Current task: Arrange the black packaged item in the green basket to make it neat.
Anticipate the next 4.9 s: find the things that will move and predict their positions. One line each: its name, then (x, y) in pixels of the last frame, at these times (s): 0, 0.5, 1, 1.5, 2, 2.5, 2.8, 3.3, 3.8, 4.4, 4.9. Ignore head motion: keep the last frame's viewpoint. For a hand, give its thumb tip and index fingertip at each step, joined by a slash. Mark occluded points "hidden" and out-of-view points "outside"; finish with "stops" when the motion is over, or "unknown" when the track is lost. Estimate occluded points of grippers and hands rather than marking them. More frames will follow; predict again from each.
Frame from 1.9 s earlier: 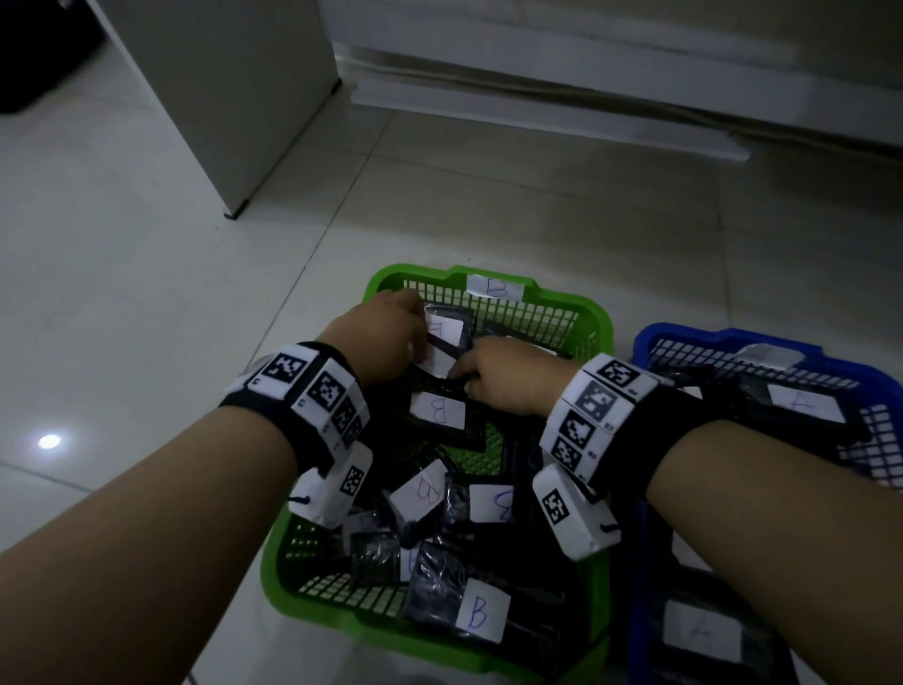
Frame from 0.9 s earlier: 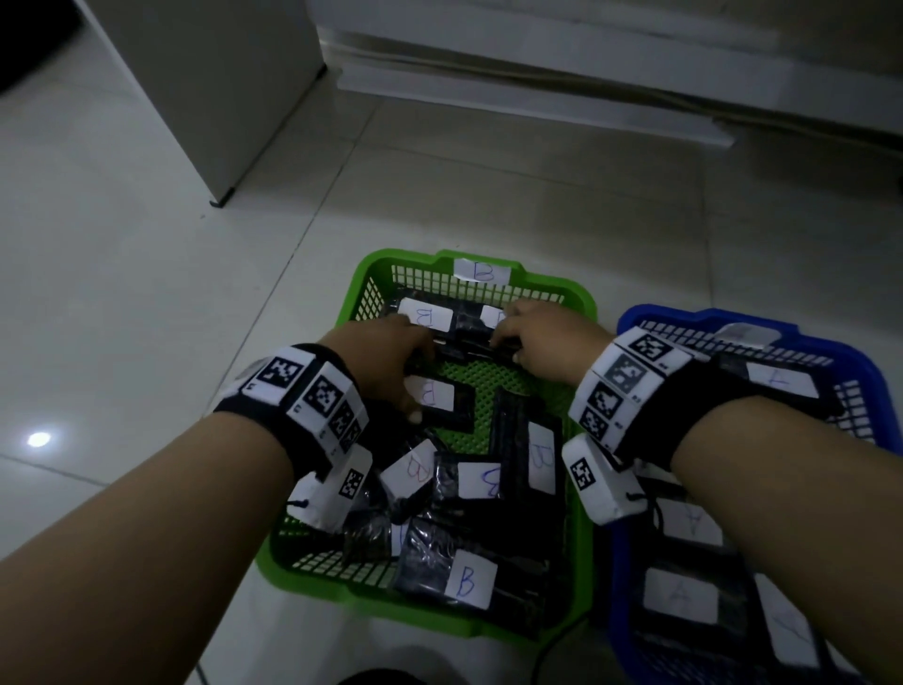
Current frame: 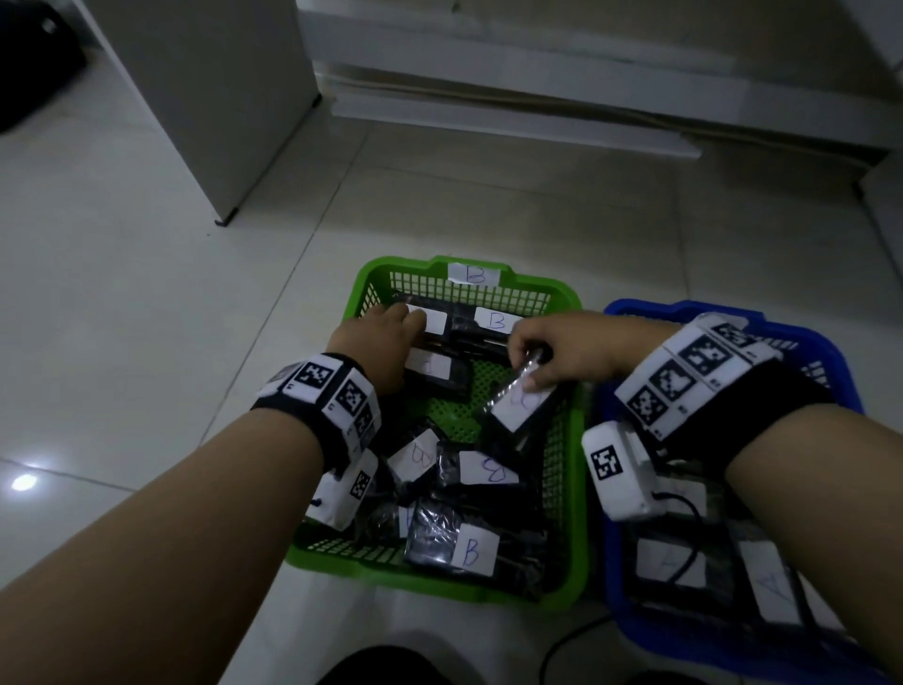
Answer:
black packet with white B label: (433, 370) (434, 397) stops
black packet with white B label: (519, 401) (446, 347) (443, 349) (470, 332) (491, 315) stops
black packet with white B label: hidden hidden (366, 345) (401, 299) (441, 370) (427, 362) (424, 351) (427, 365) (440, 367) (405, 360) (405, 360)
black packet with white B label: hidden (505, 420) (505, 420) (505, 420) (505, 420) (505, 420) (505, 420) (505, 420) (503, 423) (487, 383) (493, 394)
left hand: (408, 377)/(415, 334) (386, 410)/(381, 376) (371, 356)/(370, 320) (397, 322)/(399, 284) (421, 402)/(419, 361) (392, 379)/(393, 334) (393, 367)/(393, 330) (409, 356)/(427, 316) (444, 395)/(438, 383) (431, 458)/(431, 414) (424, 465)/(430, 408)
right hand: (521, 395)/(513, 375) (458, 341)/(465, 329) (457, 348)/(459, 336) (496, 329)/(485, 312) (533, 320)/(510, 307) (455, 366)/(442, 370) (460, 350)/(442, 355) (466, 336)/(446, 319) (505, 442)/(481, 396) (511, 395)/(512, 362) (523, 415)/(516, 381)

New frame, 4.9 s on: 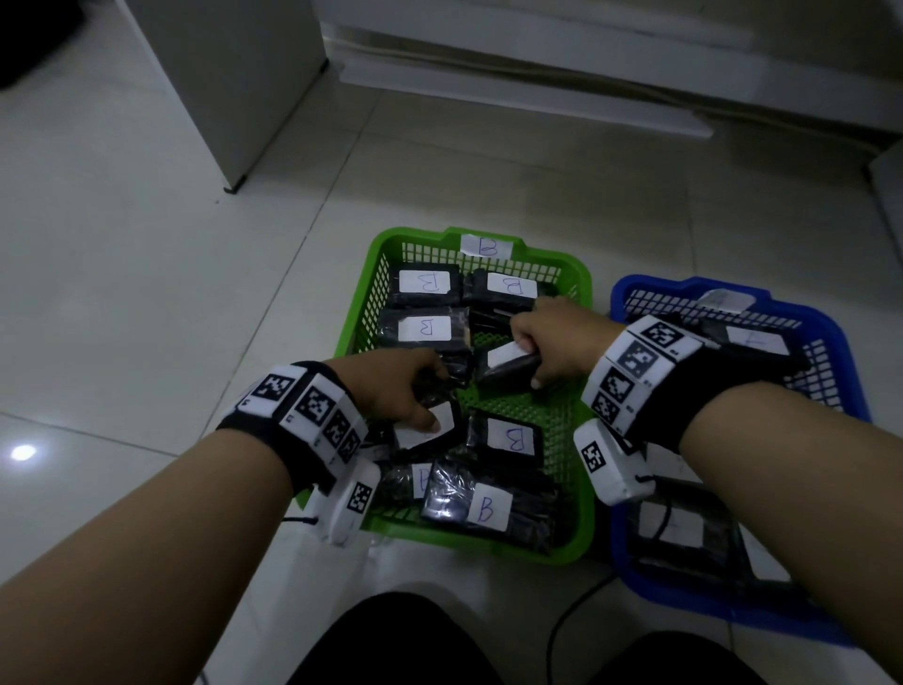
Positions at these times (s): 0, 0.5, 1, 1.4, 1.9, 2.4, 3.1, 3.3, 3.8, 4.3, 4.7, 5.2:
black packet with white B label: (451, 367) (449, 366) (447, 365) (445, 365) (447, 357) (446, 351) (437, 356) (417, 352) stops
black packet with white B label: (508, 362) (502, 358) (496, 364) (490, 365) (492, 360) (507, 363) stops
black packet with white B label: (426, 428) (422, 416) (417, 402) stops
black packet with white B label: (506, 436) (506, 436) (506, 436) (506, 436) (506, 436) (493, 395) (506, 444) stops
shiny black packet with white B label: (485, 506) (485, 506) (485, 506) (485, 506) (485, 506) (485, 506) (482, 498) (501, 487) (492, 416) (493, 407) (499, 385) (472, 395)
dark packet with white B label: (406, 480) (406, 480) (406, 480) (406, 480) (406, 480) (406, 480) (406, 480) (406, 480) (424, 456) (416, 466) (419, 465) (407, 482)
left hand: (439, 429)/(443, 376) (431, 409)/(441, 364) (420, 394)/(432, 365) (415, 397)/(432, 362) (418, 384)/(430, 357) (401, 376)/(427, 364) (401, 403)/(425, 366) (412, 442)/(427, 426) (406, 441)/(421, 422) (402, 454)/(412, 434) (399, 476)/(414, 432) (401, 438)/(410, 434)
right hand: (534, 384)/(528, 351) (528, 394)/(521, 343) (537, 361)/(528, 367) (520, 382)/(505, 386) (509, 390)/(502, 383) (523, 416)/(515, 411) (489, 539)/(468, 445) (496, 517)/(488, 445) (494, 431)/(499, 404) (502, 408)/(494, 380) (519, 374)/(502, 357) (486, 424)/(491, 417)

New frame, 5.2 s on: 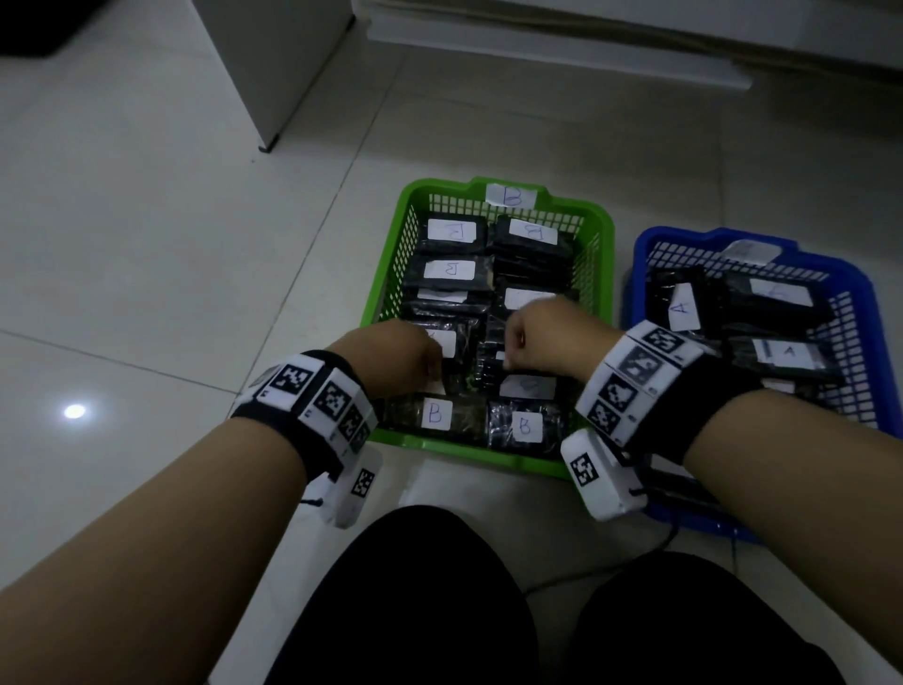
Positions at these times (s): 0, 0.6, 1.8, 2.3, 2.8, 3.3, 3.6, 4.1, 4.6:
black packet with white B label: (444, 342) (434, 343) (431, 313) (443, 324) stops
shiny black packet with white B label: (497, 336) hidden hidden hidden (533, 334) stops
dark packet with white B label: (436, 415) (436, 415) (419, 361) (429, 356) (433, 391) (429, 393) (430, 415) stops
left hand: (430, 375)/(438, 373) (407, 346)/(408, 319) (405, 349)/(415, 342) (414, 426)/(418, 399) (423, 363)/(432, 355) (414, 398)/(431, 364) (412, 387)/(412, 376) (442, 403)/(465, 404) (444, 384)/(459, 342)
right hand: (509, 365)/(514, 359) (475, 383)/(460, 364) (445, 359)/(431, 356) (463, 351)/(442, 352) (457, 401)/(449, 376) (477, 423)/(460, 376) (494, 407)/(475, 381) (547, 428)/(529, 398) (560, 383)/(533, 356)

